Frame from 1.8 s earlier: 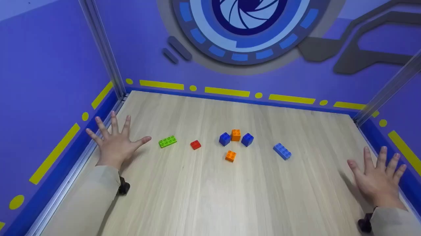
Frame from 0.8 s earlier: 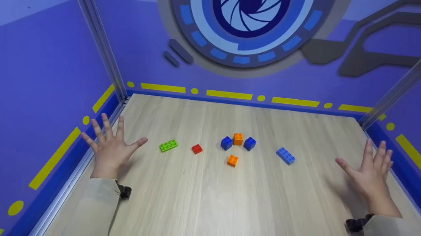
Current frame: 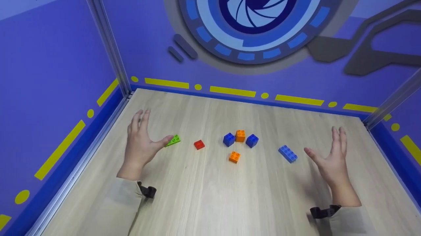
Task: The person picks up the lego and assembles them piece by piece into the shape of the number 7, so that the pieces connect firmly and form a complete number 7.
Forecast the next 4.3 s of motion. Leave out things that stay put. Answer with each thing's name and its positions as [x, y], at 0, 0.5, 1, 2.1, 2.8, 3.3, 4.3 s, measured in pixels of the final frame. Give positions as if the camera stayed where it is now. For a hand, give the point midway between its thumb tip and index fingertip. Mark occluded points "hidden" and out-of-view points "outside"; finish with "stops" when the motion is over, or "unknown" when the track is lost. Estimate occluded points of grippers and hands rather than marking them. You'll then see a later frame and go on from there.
dark blue square brick: [229, 139] [229, 139] [229, 139] [230, 139] [229, 139] [237, 139] [250, 141]
dark blue square brick: [252, 140] [252, 140] [252, 140] [251, 142] [248, 146] [247, 148] [246, 151]
left hand: [164, 125] [190, 124] [208, 121] [228, 140] [231, 142] [238, 141] [250, 141]
right hand: [322, 139] [299, 131] [279, 126] [254, 142] [251, 146] stops

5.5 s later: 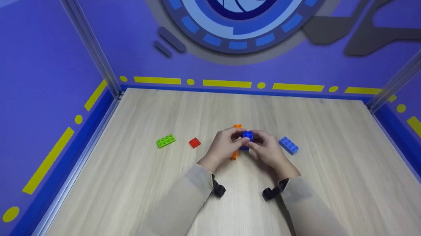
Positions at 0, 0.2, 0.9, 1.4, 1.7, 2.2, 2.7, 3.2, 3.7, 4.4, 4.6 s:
tall orange square brick: [237, 127] [237, 127] [238, 129] [238, 128] [239, 123] [245, 124] [248, 130] stops
left hand: [250, 137] [247, 134] [239, 129] [239, 127] [240, 123] [246, 124] [249, 129] stops

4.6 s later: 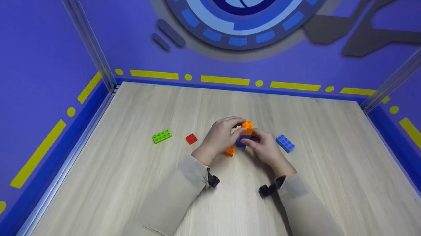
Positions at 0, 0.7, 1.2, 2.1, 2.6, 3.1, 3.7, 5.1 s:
lime green flat brick: [162, 136] [162, 136] [162, 136] [162, 136] [162, 136] [163, 135] [169, 130] [243, 107]
left hand: [248, 127] [248, 128] [240, 128] [164, 115] [163, 130] [164, 140] [171, 137] [242, 112]

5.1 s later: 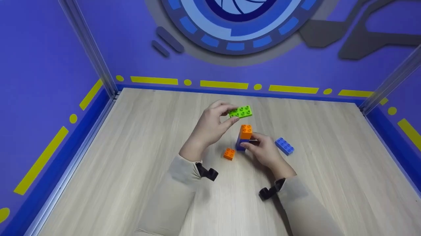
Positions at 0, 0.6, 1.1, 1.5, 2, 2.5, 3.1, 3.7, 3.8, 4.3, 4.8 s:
lime green flat brick: [241, 112] [243, 126] stops
small red flat brick: [191, 142] [191, 142] [191, 142] [191, 142] [191, 142] [191, 142] [191, 142] [191, 142] [192, 142] [197, 136] [214, 125]
left hand: [241, 116] [244, 127] [244, 129] [245, 128] [247, 129] [247, 129] [232, 125] [195, 143] [193, 146] [197, 142] [213, 128]
right hand: [244, 141] [244, 141] [247, 132] [251, 126] stops

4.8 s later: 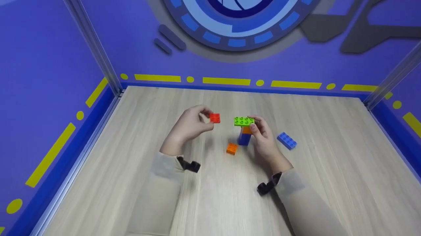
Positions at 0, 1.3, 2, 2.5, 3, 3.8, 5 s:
small red flat brick: [215, 118] [229, 121] stops
light blue long brick: [287, 140] [287, 140] [287, 140] [287, 140] [287, 140] [283, 135] [249, 112]
left hand: [215, 122] [231, 125] [236, 124] stops
right hand: [252, 122] [251, 123] [251, 122] [254, 121] [286, 135] [284, 138] [255, 117]

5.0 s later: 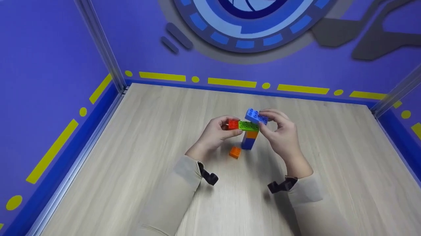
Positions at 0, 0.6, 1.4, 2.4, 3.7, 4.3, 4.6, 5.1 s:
light blue long brick: [256, 117] [245, 121] [241, 122] stops
right hand: [261, 121] [252, 126] [249, 128] [246, 128] [246, 127] [246, 128] [245, 128] [256, 141]

